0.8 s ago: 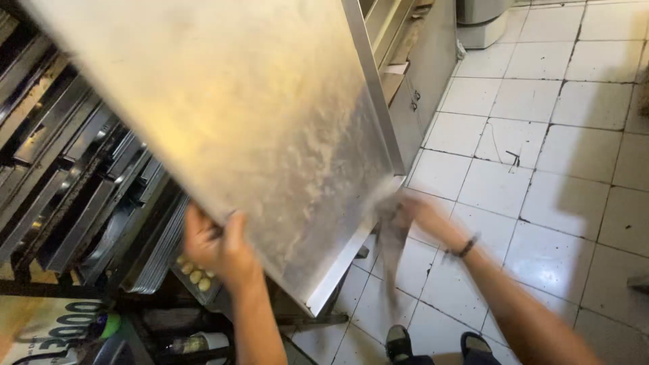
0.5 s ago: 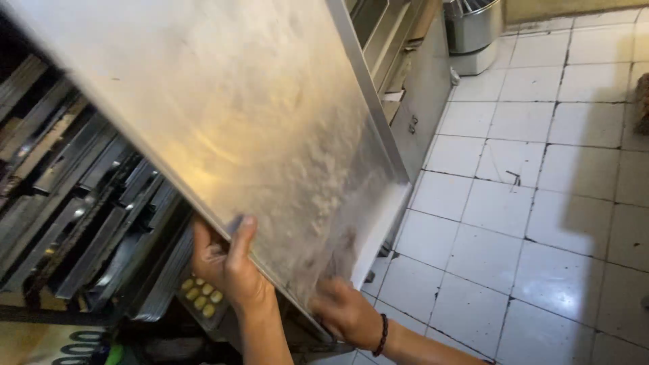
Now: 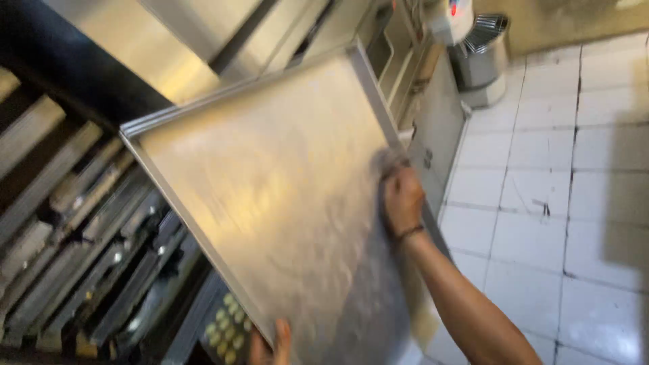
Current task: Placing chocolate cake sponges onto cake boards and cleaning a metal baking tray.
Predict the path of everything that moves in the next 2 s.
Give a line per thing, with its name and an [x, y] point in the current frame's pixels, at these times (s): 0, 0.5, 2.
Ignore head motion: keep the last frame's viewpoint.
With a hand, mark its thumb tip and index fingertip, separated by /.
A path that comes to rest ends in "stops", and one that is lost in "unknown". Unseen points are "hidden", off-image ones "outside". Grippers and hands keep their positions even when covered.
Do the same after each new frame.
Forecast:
large metal baking tray: [294, 218] hidden [336, 246]
grey-brown cleaning cloth: [388, 165] [363, 168] [380, 124]
right hand: [367, 194]/[366, 195] [343, 150]/[341, 149] [390, 149]/[388, 135]

